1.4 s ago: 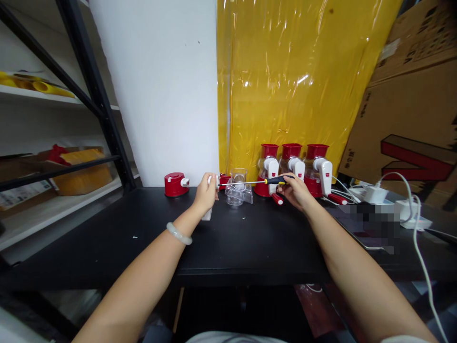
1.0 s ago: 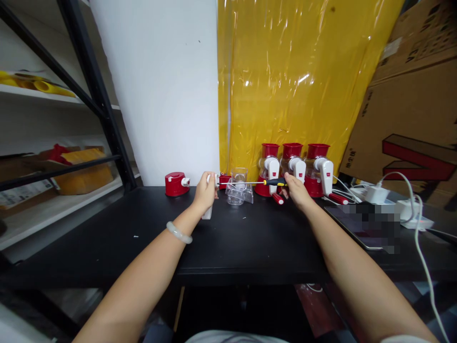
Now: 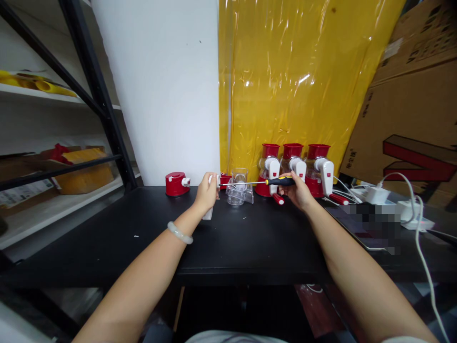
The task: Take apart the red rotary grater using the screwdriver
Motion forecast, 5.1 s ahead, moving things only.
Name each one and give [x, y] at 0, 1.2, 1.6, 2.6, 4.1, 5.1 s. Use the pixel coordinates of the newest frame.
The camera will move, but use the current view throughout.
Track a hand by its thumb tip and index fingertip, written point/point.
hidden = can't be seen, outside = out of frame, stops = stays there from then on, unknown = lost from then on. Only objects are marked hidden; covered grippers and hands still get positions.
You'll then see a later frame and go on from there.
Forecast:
right hand: [290, 171]/[283, 177] [286, 172]/[283, 184] [282, 176]/[282, 180] [283, 176]/[282, 180] [283, 176]/[283, 176] [285, 172]/[281, 179]

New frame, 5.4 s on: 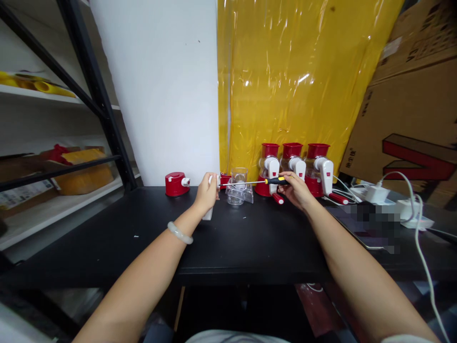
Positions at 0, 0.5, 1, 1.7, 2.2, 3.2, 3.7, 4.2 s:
right hand: [283, 176]/[282, 176] [288, 170]/[282, 178] [285, 172]/[282, 178] [290, 170]/[282, 178] [292, 169]/[283, 176] [284, 173]/[282, 178] [287, 171]/[281, 181] [282, 179]/[282, 176]

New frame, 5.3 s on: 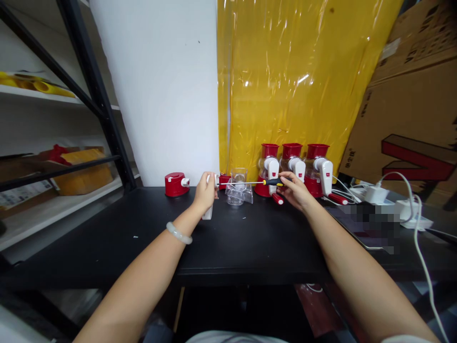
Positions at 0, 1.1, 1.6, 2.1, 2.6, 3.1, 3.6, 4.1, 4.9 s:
right hand: [281, 178]/[281, 176] [282, 180]/[282, 175] [282, 176]/[282, 177] [292, 170]/[283, 176] [281, 176]/[280, 177] [283, 176]/[279, 174] [285, 180]/[282, 175] [281, 174]/[278, 180] [279, 183]/[281, 177]

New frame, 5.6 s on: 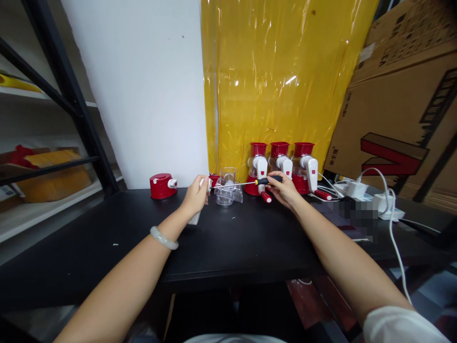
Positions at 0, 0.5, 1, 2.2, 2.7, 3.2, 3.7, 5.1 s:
black and yellow screwdriver: [253, 182] [252, 180] [252, 181] [255, 181] [260, 183] [262, 183] [264, 184] [245, 203]
white crank handle with red grip: [197, 207] [197, 205] [197, 205] [198, 205] [198, 206] [198, 211] [200, 212] [190, 213]
left hand: [208, 179]/[211, 183] [204, 175]/[207, 180] [204, 175]/[207, 179] [209, 177]/[212, 181] [211, 179]/[213, 183] [224, 202]/[223, 188] [225, 207]/[227, 195] [221, 196]/[210, 201]
right hand: [268, 178]/[272, 175] [268, 178]/[269, 173] [272, 173]/[268, 178] [273, 172]/[272, 175] [276, 172]/[279, 172] [279, 172]/[282, 172] [281, 172]/[283, 172] [250, 210]/[249, 204]

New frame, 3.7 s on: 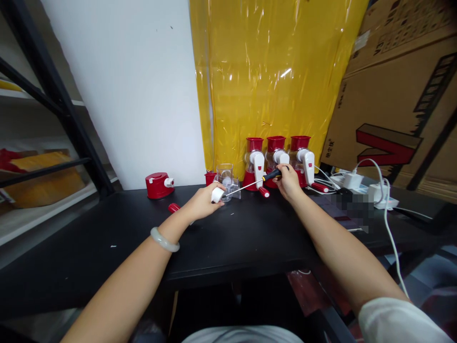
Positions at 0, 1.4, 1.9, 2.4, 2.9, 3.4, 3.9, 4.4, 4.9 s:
black and yellow screwdriver: [261, 179] [243, 199] [244, 203] [245, 206] [247, 210] stops
white crank handle with red grip: [198, 211] [188, 212] [201, 204] [189, 194] [198, 197] [199, 195] [190, 200] [193, 218] [193, 221]
small white plastic locking ring: [218, 198] hidden [211, 184] [207, 181] [213, 187] [212, 183] [227, 180] stops
left hand: [223, 204]/[225, 192] [218, 193]/[208, 199] [208, 175]/[212, 183] [202, 178]/[204, 176] [213, 183]/[213, 180] [206, 179]/[209, 176] [192, 169]/[194, 175] [215, 198]/[212, 193] [215, 199]/[215, 196]
right hand: [278, 167]/[280, 167] [248, 206]/[247, 200] [243, 205]/[243, 202] [204, 179]/[209, 187] [211, 183]/[216, 193] [211, 182]/[216, 192] [228, 175]/[231, 183] [227, 180]/[229, 187] [225, 183]/[228, 189]

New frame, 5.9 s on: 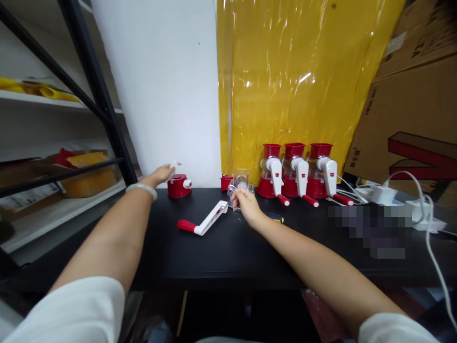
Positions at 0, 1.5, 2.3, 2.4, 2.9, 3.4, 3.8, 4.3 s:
white crank handle with red grip: [207, 223] [207, 223] [207, 223] [207, 223] [208, 220] [214, 211] [218, 207] [220, 207]
white plastic crank cover: [172, 168] [192, 196] [190, 197] stops
small white plastic locking ring: [232, 191] [233, 190] [233, 190] [233, 190] [240, 186] [232, 190] stops
left hand: [179, 162]/[173, 169] [195, 195]/[185, 202] [193, 196]/[184, 202] [196, 189]/[183, 192] [218, 223]/[209, 216] [227, 208]/[222, 208] [228, 213]/[223, 210] [229, 215]/[225, 211]
right hand: [232, 187]/[232, 199] [229, 191]/[229, 201] [227, 192]/[228, 203] [228, 192]/[228, 202] [239, 183]/[239, 193] [226, 207]/[223, 204] [227, 207]/[226, 204] [227, 208]/[228, 209]

